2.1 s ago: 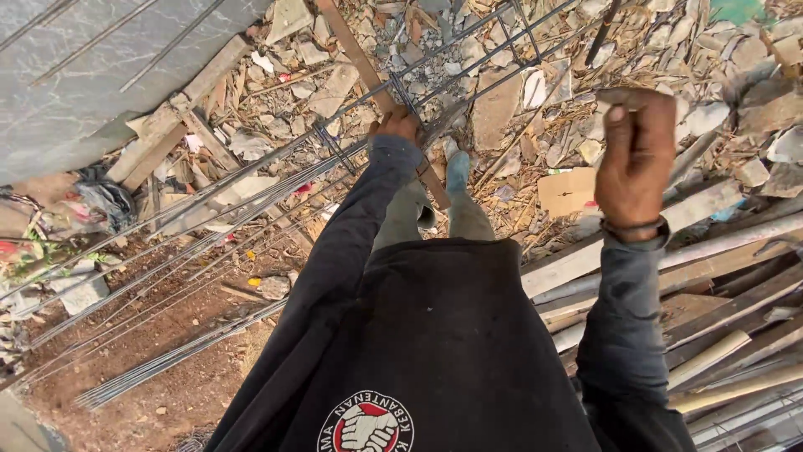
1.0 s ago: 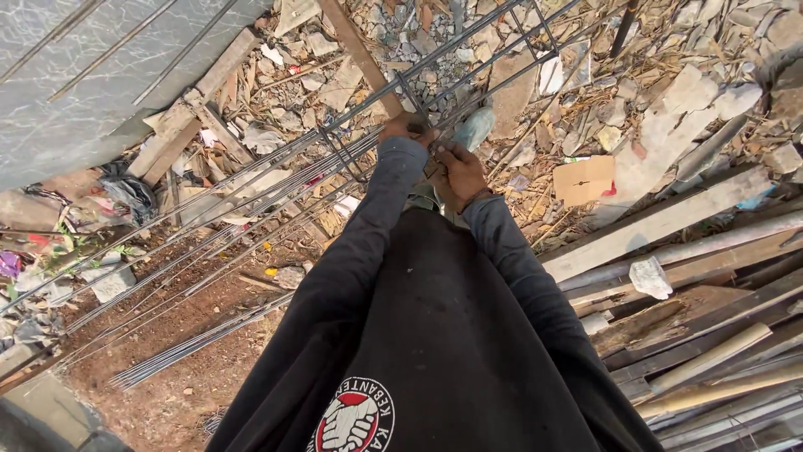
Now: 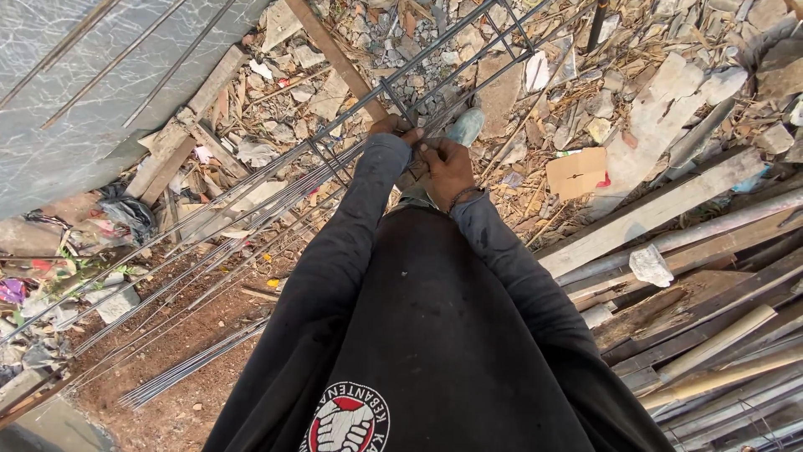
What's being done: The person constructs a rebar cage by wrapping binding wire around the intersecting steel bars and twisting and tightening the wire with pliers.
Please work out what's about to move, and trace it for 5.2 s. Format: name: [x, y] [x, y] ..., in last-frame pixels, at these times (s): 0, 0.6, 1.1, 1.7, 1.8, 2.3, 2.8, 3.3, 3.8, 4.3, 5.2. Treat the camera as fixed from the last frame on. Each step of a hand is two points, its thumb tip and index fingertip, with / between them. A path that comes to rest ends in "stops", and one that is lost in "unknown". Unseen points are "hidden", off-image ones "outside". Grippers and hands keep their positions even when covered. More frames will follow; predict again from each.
long dark steel pliers: [597, 25] [597, 25] [597, 25] [597, 25] [597, 25] [597, 25] [597, 25] [597, 25] [597, 25] [597, 25] outside
short piece of thin binding wire: [420, 141] [416, 127] [418, 130] [419, 130] [419, 129] [421, 124] [420, 125] [411, 114] [420, 124] [420, 126] hidden
left hand: [421, 133]/[412, 135] [420, 132]/[413, 131] [410, 112]/[407, 126] [417, 124]/[410, 133] [418, 120]/[414, 130] [417, 118]/[414, 127] [416, 121]/[412, 128] [411, 123]/[409, 128] [416, 117]/[413, 124] [418, 117]/[412, 123] [414, 124]/[410, 124]
right hand: [426, 151]/[423, 152] [417, 133]/[419, 115] [427, 138]/[425, 130] [422, 139]/[425, 128] [423, 139]/[423, 129] [431, 123]/[428, 127] [422, 120]/[424, 118] [419, 115]/[414, 104] [425, 144]/[426, 128] [421, 128]/[421, 134] outside

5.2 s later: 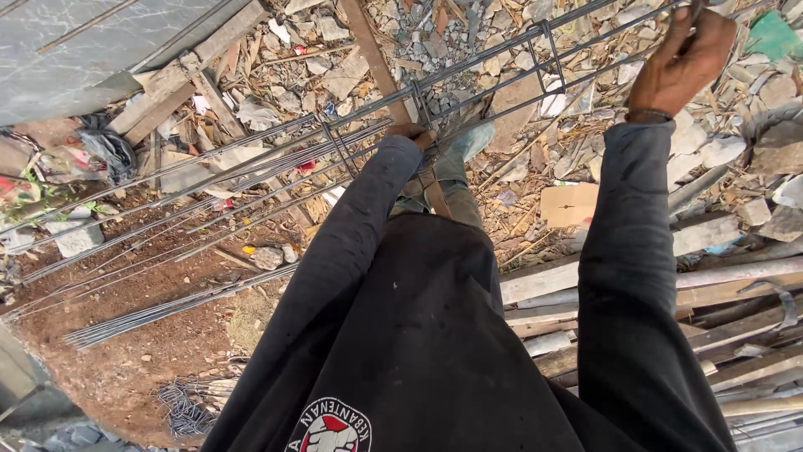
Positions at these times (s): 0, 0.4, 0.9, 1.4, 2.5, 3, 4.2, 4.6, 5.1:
long dark steel pliers: [689, 23] [699, 197] [473, 169] [474, 177] [455, 168] [456, 192] [469, 185] [470, 170] [465, 182]
short piece of thin binding wire: hidden hidden [444, 131] [436, 137] [426, 143] [430, 144] [439, 139] [427, 145] [435, 143]
left hand: [432, 133]/[428, 131] [433, 134]/[428, 134] [439, 129]/[438, 131] [450, 127]/[445, 128] [434, 130]/[428, 132] [434, 129]/[429, 130] [437, 125]/[431, 128] [441, 125]/[435, 129] [447, 126]/[443, 130]
right hand: [686, 15]/[686, 20] [730, 168]/[742, 146] [489, 205]/[480, 165] [487, 204]/[471, 162] [467, 190]/[463, 162] [453, 217]/[463, 213] [470, 194]/[476, 206] [488, 192]/[500, 165] [474, 220]/[493, 197]

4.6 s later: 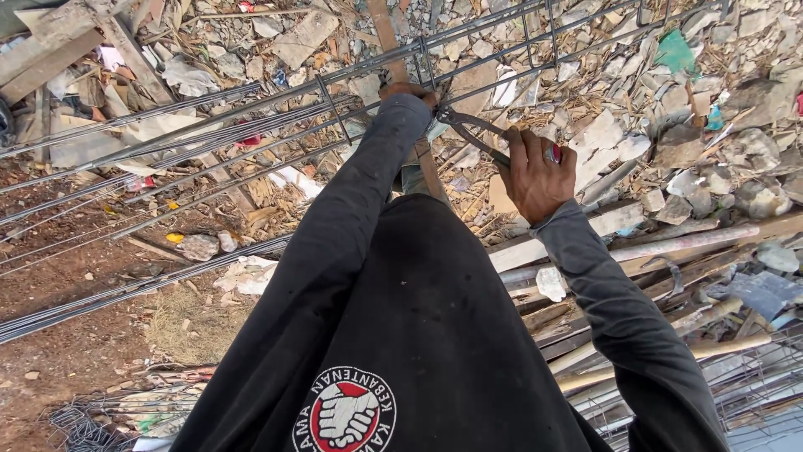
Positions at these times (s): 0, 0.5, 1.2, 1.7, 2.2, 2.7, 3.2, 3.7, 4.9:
long dark steel pliers: [487, 137] [474, 152] [474, 161] [467, 144] [509, 150] [649, 189] [564, 67] [452, 51] hidden
left hand: [437, 95]/[429, 98] [441, 96]/[436, 100] [441, 95]/[436, 98] [409, 116]/[423, 99] [481, 137]/[487, 135] [440, 80]/[461, 80] [401, 114]/[403, 100] [385, 118]/[380, 111] [387, 126]/[385, 124]
right hand: [499, 161]/[515, 134] [480, 191]/[497, 168] [477, 202]/[486, 184] [494, 170]/[491, 176] [506, 191]/[505, 178] [688, 174]/[708, 148] [559, 54]/[570, 28] [424, 74]/[420, 56] [389, 78]/[390, 66]

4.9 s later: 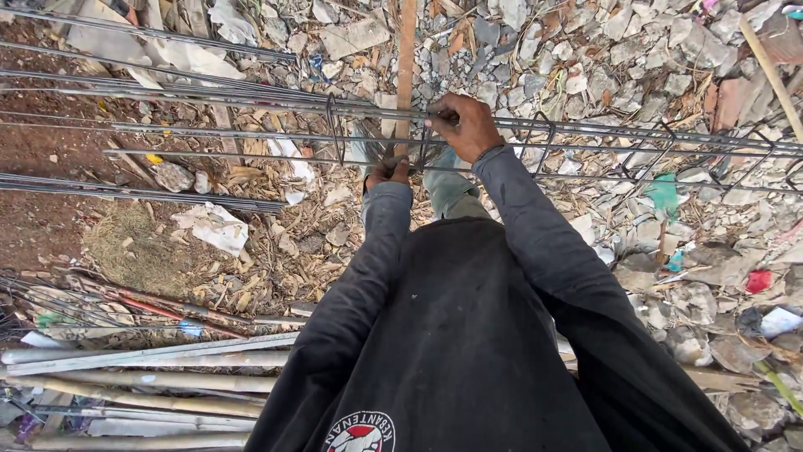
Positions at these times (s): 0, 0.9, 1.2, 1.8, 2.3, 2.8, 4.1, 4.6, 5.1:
short piece of thin binding wire: hidden [429, 128] [430, 124] [431, 132] [434, 131] [427, 130] [445, 116] [457, 111] [468, 106]
left hand: [404, 160]/[403, 158] [423, 134]/[420, 132] [428, 134]/[423, 133] [429, 136]/[425, 139] [434, 138]/[426, 140] [428, 137]/[418, 139] [432, 129]/[431, 116] [454, 76]/[461, 74] [497, 76]/[502, 58]
right hand: [428, 123]/[432, 112] [433, 107]/[439, 105] [432, 102]/[438, 100] [442, 136]/[442, 135] [441, 143]/[449, 120] [436, 139]/[438, 117] [455, 114]/[459, 105] [469, 118]/[464, 105] [479, 108]/[467, 90]

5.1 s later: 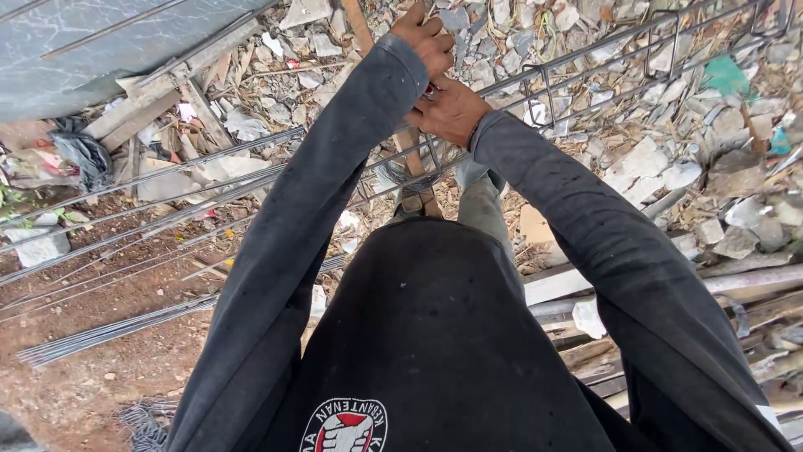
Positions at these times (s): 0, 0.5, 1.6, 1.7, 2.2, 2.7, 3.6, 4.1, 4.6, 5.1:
long dark steel pliers: hidden hidden [660, 147] [563, 162] [375, 150] [283, 129] [304, 121] [314, 99] [319, 100] [338, 107]
short piece of thin binding wire: [420, 113] [429, 104] hidden hidden [335, 169] [298, 184] [319, 174] [325, 153] [332, 152] [336, 149]
left hand: [438, 76]/[436, 57] [410, 98]/[415, 89] [408, 107]/[411, 103] [401, 114]/[405, 106] [342, 174]/[328, 178] [325, 168]/[313, 168] [332, 155]/[320, 157] [341, 153]/[323, 154] [340, 155]/[321, 156] [339, 155]/[332, 155]
right hand: [427, 113]/[410, 101] [442, 81]/[463, 92] [674, 145]/[676, 128] [575, 136]/[570, 119] [417, 141]/[387, 137] [302, 121]/[281, 130] [317, 111]/[303, 123] [320, 67]/[311, 97] [319, 69]/[318, 93] [339, 106]/[343, 78]

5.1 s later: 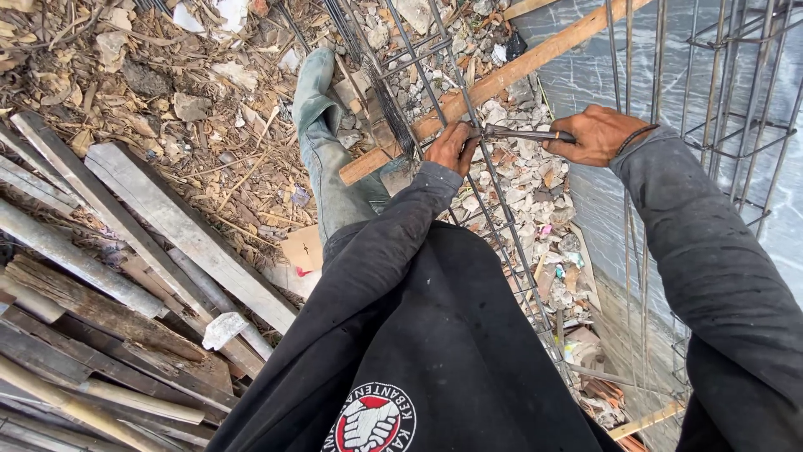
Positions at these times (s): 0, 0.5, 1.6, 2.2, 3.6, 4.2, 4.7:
long dark steel pliers: [532, 136] [524, 147] [532, 145] [574, 137] [565, 148] [571, 320] [524, 283]
left hand: [477, 139]/[474, 130] [476, 139]/[472, 133] [476, 150]/[472, 141] [521, 103]/[548, 115] [582, 124]/[573, 132] [454, 228]/[447, 221] [512, 149]/[502, 131]
right hand: [547, 148]/[555, 134] [526, 162]/[538, 177] [557, 157]/[561, 147] [582, 159]/[574, 121] [568, 203]/[562, 188] [582, 326]/[585, 313] [535, 282]/[548, 287]

